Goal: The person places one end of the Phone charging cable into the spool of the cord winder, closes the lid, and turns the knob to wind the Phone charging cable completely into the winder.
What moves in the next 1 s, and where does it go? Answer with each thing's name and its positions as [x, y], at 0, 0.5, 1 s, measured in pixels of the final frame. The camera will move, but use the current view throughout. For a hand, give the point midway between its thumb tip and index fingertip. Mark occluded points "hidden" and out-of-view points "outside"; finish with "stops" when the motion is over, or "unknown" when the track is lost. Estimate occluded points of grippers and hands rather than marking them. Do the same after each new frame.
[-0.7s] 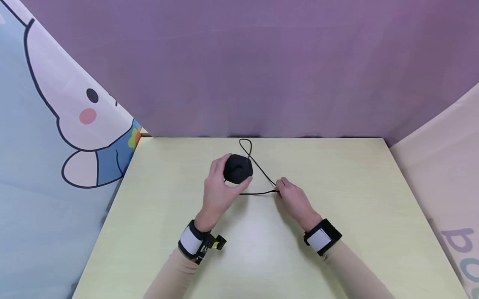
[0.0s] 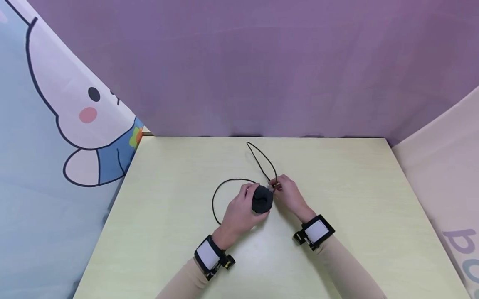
black hexagonal cord winder: [262, 199] [264, 206] [264, 210]
left hand: [262, 198] [263, 206] [263, 209]
right hand: [270, 187] [280, 185] [278, 184]

